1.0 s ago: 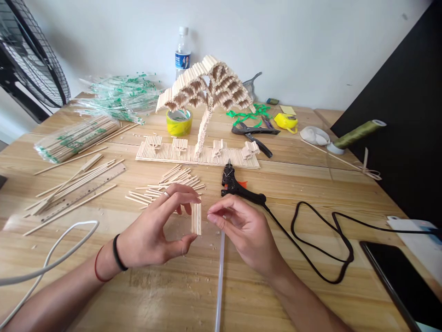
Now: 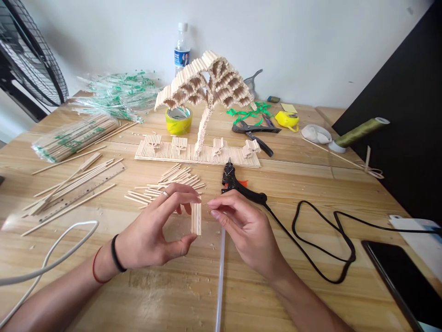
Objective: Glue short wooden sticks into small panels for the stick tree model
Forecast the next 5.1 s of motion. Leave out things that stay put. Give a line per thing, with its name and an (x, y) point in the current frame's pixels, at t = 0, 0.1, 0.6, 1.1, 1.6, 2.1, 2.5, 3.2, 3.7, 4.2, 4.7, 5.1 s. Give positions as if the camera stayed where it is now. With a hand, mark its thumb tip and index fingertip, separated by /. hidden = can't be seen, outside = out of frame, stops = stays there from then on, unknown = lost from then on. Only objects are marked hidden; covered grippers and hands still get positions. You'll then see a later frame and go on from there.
small panel of glued wooden sticks: (196, 219) (196, 219) (197, 218) (199, 216) (200, 220) (201, 220) (200, 219) (199, 221) (210, 222) (212, 222) (200, 218) (200, 214)
left hand: (192, 233)/(205, 206) (192, 233)/(205, 206) (192, 234)/(206, 205) (192, 233)/(205, 203) (196, 238)/(204, 205) (198, 240)/(205, 205) (197, 242)/(206, 201) (190, 226)/(201, 201) (184, 210)/(192, 200) (179, 204)/(190, 209) (168, 192)/(178, 199) (180, 194)/(175, 196)
right hand: (213, 209)/(207, 208) (210, 212)/(206, 201) (195, 237)/(198, 195) (195, 237)/(201, 196) (200, 239)/(201, 202) (203, 240)/(202, 200) (198, 242)/(202, 198) (202, 247)/(198, 198) (231, 235)/(193, 208) (235, 235)/(195, 207) (202, 240)/(197, 196) (201, 234)/(199, 194)

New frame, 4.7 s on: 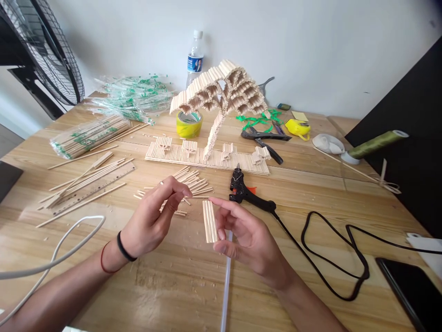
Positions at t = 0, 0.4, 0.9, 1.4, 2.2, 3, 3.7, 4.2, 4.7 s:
small panel of glued wooden sticks: (210, 221) (210, 218) (208, 218) (208, 218) (208, 218) (208, 218) (209, 215) (209, 220) (199, 206)
left hand: (179, 193)/(189, 201) (192, 197)/(186, 198) (193, 205)/(187, 203) (190, 201)/(188, 199) (193, 213)/(189, 199) (175, 188)/(201, 174) (173, 187)/(200, 187) (206, 247)/(213, 189) (196, 223)/(204, 188)
right hand: (212, 244)/(207, 199) (210, 238)/(209, 197) (209, 239)/(209, 197) (209, 239)/(210, 197) (208, 239)/(209, 197) (209, 239)/(209, 198) (209, 234)/(209, 194) (208, 242)/(208, 197) (226, 209)/(223, 203)

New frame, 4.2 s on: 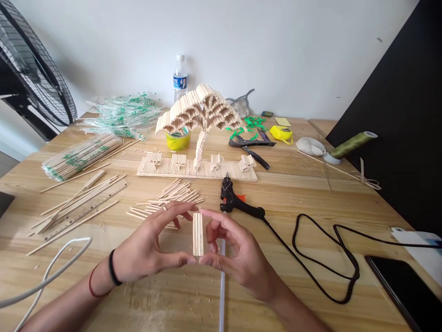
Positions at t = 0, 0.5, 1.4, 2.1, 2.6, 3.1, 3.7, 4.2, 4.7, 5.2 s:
small panel of glued wooden sticks: (198, 234) (189, 219) (176, 200) (180, 208) (182, 211) (182, 213) (185, 218) (183, 215) stops
black hot glue gun: (236, 201) (236, 201) (244, 184) (226, 233) (230, 235) (230, 235) (229, 232) (233, 228) stops
left hand: (197, 262)/(200, 203) (187, 238)/(193, 201) (178, 219)/(176, 184) (182, 231)/(184, 189) (184, 233)/(187, 191) (183, 235)/(189, 193) (184, 239)/(192, 198) (184, 236)/(188, 197) stops
right hand: (198, 257)/(197, 210) (215, 220)/(213, 215) (243, 199)/(240, 186) (205, 241)/(211, 249) (211, 239)/(216, 250) (210, 238)/(221, 249) (206, 235)/(220, 246) (209, 229)/(220, 243) stops

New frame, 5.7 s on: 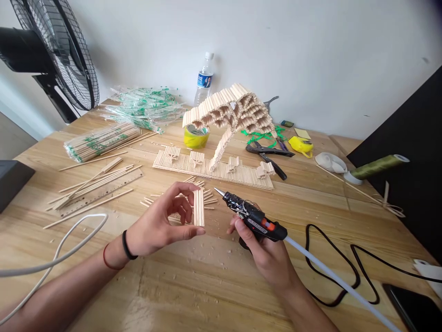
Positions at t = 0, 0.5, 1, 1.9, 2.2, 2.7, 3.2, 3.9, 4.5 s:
small panel of glued wooden sticks: (199, 208) (199, 205) (201, 207) (202, 209) (203, 211) (205, 213) (207, 216) (208, 221) (183, 187)
black hot glue gun: (254, 219) (261, 231) (257, 240) (258, 241) (258, 239) (261, 238) (263, 236) (265, 233) (268, 212)
left hand: (205, 232)/(200, 193) (204, 230)/(203, 189) (205, 235)/(204, 190) (205, 240)/(206, 191) (206, 242)/(208, 192) (208, 247)/(212, 193) (207, 249)/(213, 197) (208, 254)/(217, 200) (187, 210)/(190, 174)
right hand: (236, 219)/(234, 226) (242, 232)/(239, 245) (235, 244)/(230, 250) (233, 244)/(231, 253) (232, 243)/(236, 253) (234, 239)/(240, 255) (236, 235)/(250, 255) (237, 229)/(245, 249) (253, 212)/(263, 213)

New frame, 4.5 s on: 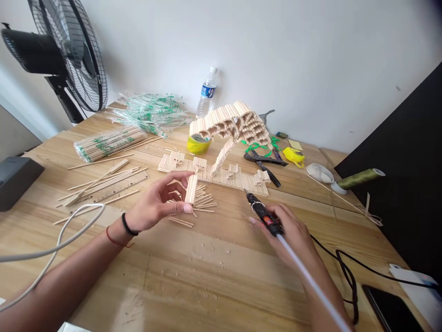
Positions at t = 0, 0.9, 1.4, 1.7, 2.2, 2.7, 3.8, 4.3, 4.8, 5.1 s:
small panel of glued wooden sticks: (191, 189) (179, 178) (181, 182) (185, 186) (198, 205) (208, 215) (216, 224) (217, 225) stops
black hot glue gun: (264, 216) (255, 217) stops
short wooden stick: (181, 221) (181, 221) (183, 221) (192, 213) (216, 218) (222, 218) (220, 226) stops
left hand: (194, 210)/(197, 177) (183, 195)/(183, 168) (185, 198)/(185, 171) (188, 204)/(187, 173) (201, 225)/(202, 192) (208, 237)/(212, 199) (211, 247)/(220, 205) (214, 249)/(223, 206) stops
right hand: (251, 215)/(260, 217) (187, 222)/(180, 226) (196, 231)/(180, 226) (206, 236)/(191, 224) (216, 228)/(215, 218) (217, 235)/(220, 197) (212, 245)/(220, 200) (215, 247)/(221, 207) (215, 250)/(222, 209) (213, 251)/(223, 209)

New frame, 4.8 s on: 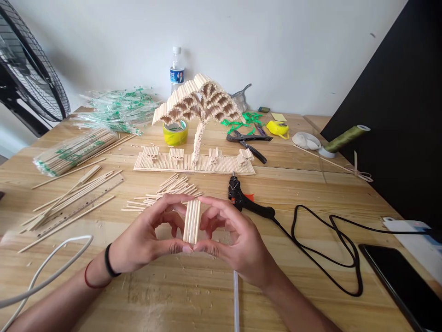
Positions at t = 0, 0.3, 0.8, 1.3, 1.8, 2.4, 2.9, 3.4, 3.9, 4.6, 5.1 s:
small panel of glued wooden sticks: (192, 221) (192, 222) (193, 220) (192, 223) (191, 223) (188, 225) (167, 205) (164, 264) (165, 264) (165, 264) (163, 259)
left hand: (190, 249)/(193, 198) (191, 250)/(194, 198) (190, 246)/(195, 200) (190, 246)/(193, 204) (189, 246)/(191, 205) (187, 245)/(192, 208) (169, 221)/(168, 189) (158, 279)/(162, 249) (159, 280)/(164, 249) (158, 277)/(162, 252) (154, 278)/(161, 247)
right hand: (191, 248)/(195, 200) (191, 248)/(196, 200) (190, 244)/(195, 201) (190, 247)/(194, 202) (189, 248)/(193, 202) (190, 250)/(191, 206) (197, 226)/(198, 231) (174, 273)/(168, 246) (176, 277)/(167, 248) (175, 275)/(168, 252) (172, 271)/(163, 250)

